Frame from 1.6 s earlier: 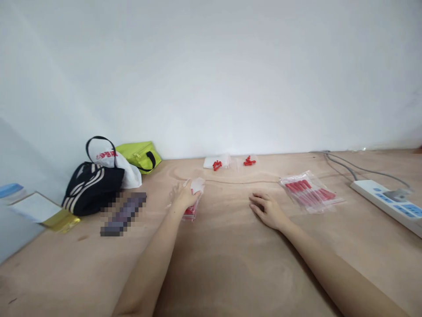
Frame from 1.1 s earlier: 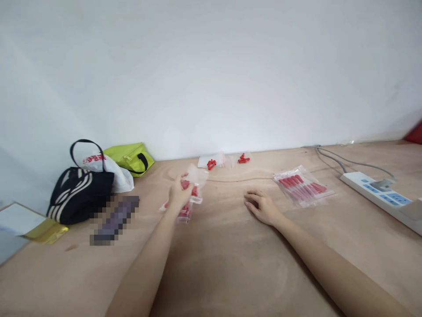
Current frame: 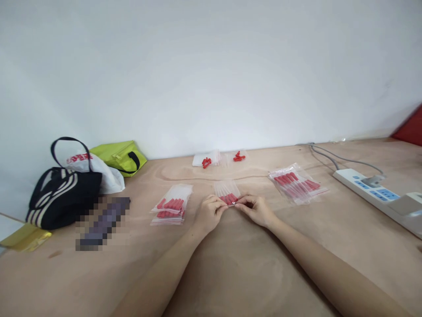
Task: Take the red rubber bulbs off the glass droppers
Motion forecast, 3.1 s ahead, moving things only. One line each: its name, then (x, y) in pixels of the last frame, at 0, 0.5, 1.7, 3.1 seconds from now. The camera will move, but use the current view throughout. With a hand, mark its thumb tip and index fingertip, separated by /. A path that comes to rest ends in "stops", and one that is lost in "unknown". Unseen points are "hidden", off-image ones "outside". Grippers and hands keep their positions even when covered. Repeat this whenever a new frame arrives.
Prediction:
right hand: (237, 205)/(235, 207) (234, 207)/(233, 207) (232, 202)/(233, 199) (225, 200)/(227, 206)

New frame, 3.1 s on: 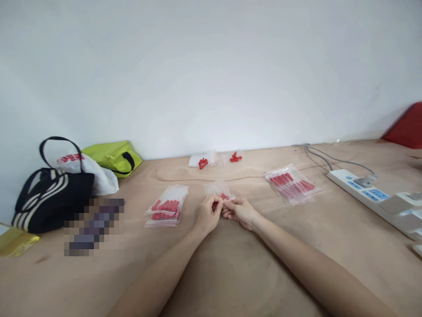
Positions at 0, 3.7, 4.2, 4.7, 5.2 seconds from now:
right hand: (220, 201)/(222, 207) (236, 199)/(235, 198) (236, 199)/(236, 198) (236, 199)/(236, 198) (242, 195)/(244, 197)

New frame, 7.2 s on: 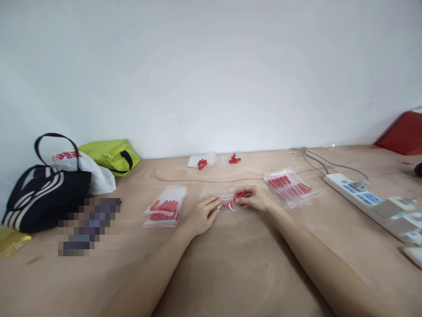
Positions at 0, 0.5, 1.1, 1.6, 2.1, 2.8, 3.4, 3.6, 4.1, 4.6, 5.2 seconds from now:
clear zip bag of droppers: (221, 200) (221, 201) (220, 200) (221, 200) (221, 199) (216, 199) (218, 200) (219, 200) (216, 200) (215, 200) (210, 190)
bunch of red-bulb glass droppers: (241, 195) (254, 188) stops
bunch of red-bulb glass droppers: hidden (231, 205) (231, 205) (231, 205) (231, 205) (226, 208) (262, 181) (266, 173) (242, 194) (236, 196) (239, 195)
left hand: (218, 211)/(224, 201) (213, 204)/(215, 204) (219, 209)/(222, 201) (218, 209)/(222, 201) (218, 209)/(223, 203) (217, 208)/(221, 204) (215, 209)/(219, 199) (220, 213)/(225, 201) (216, 207)/(215, 212) (223, 198)/(224, 188) (206, 181)/(205, 181)
right hand: (236, 202)/(235, 195) (257, 193)/(255, 187) (255, 193)/(251, 192) (248, 198)/(248, 194) (238, 209)/(235, 205) (226, 213)/(227, 209) (262, 187)/(260, 181) (266, 176)/(265, 170) (248, 203)/(239, 200) (230, 190)/(234, 193) (233, 195)/(231, 193)

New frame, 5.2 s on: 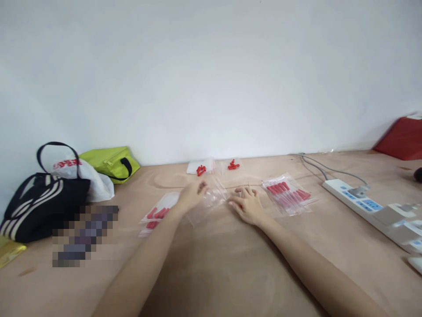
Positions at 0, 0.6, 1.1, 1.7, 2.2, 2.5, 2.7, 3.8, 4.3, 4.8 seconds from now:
clear zip bag of droppers: (208, 197) (163, 193) (175, 189) stops
clear zip bag of droppers: (160, 209) (160, 209) (164, 205) (168, 200) (140, 204) (205, 199) (213, 205) (214, 202) stops
left hand: (204, 187)/(204, 188) (160, 192)/(154, 190) unknown
right hand: (231, 202)/(230, 199) (234, 204)/(235, 204) (233, 205)/(235, 206) (234, 204)/(236, 206) (230, 209)/(229, 203) (235, 211)/(237, 205) (239, 209)/(238, 206) (228, 213)/(227, 214) (224, 213)/(225, 214) (223, 212)/(223, 214)

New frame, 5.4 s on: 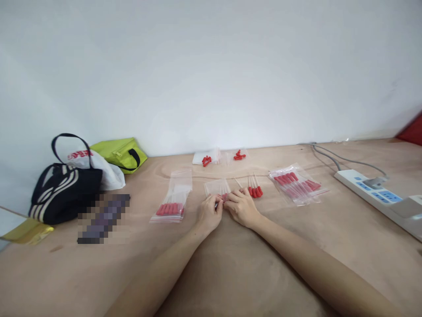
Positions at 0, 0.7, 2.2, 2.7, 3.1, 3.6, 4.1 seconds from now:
clear zip bag of droppers: (218, 191) (226, 212) (225, 208) (224, 207) (223, 208) (225, 209) (227, 208)
bunch of red-bulb glass droppers: hidden hidden hidden (233, 209) (232, 209) (235, 203) (261, 179)
left hand: (220, 201)/(222, 205) (221, 206)/(223, 202) (222, 211)/(215, 213) (219, 207)/(214, 212) (220, 210)/(214, 212) (220, 211)/(213, 212) (219, 206)/(218, 204)
right hand: (225, 205)/(225, 208) (235, 207)/(235, 211) (238, 210)/(231, 214) (232, 218)/(231, 211) (234, 215)/(231, 210) (237, 209)/(237, 201) (268, 179)/(265, 176)

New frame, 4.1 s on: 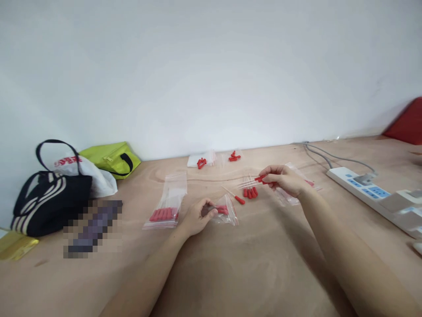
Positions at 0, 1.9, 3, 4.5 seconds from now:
bunch of red-bulb glass droppers: (255, 180) (249, 187) (248, 190) (243, 185)
red-bulb glass dropper: (236, 197) hidden (230, 191) (210, 183)
bunch of red-bulb glass droppers: (221, 210) (221, 210) (221, 210) (234, 202)
right hand: (263, 180)/(260, 177) (248, 190)/(253, 183) (252, 186)/(254, 183) (233, 208)/(230, 206)

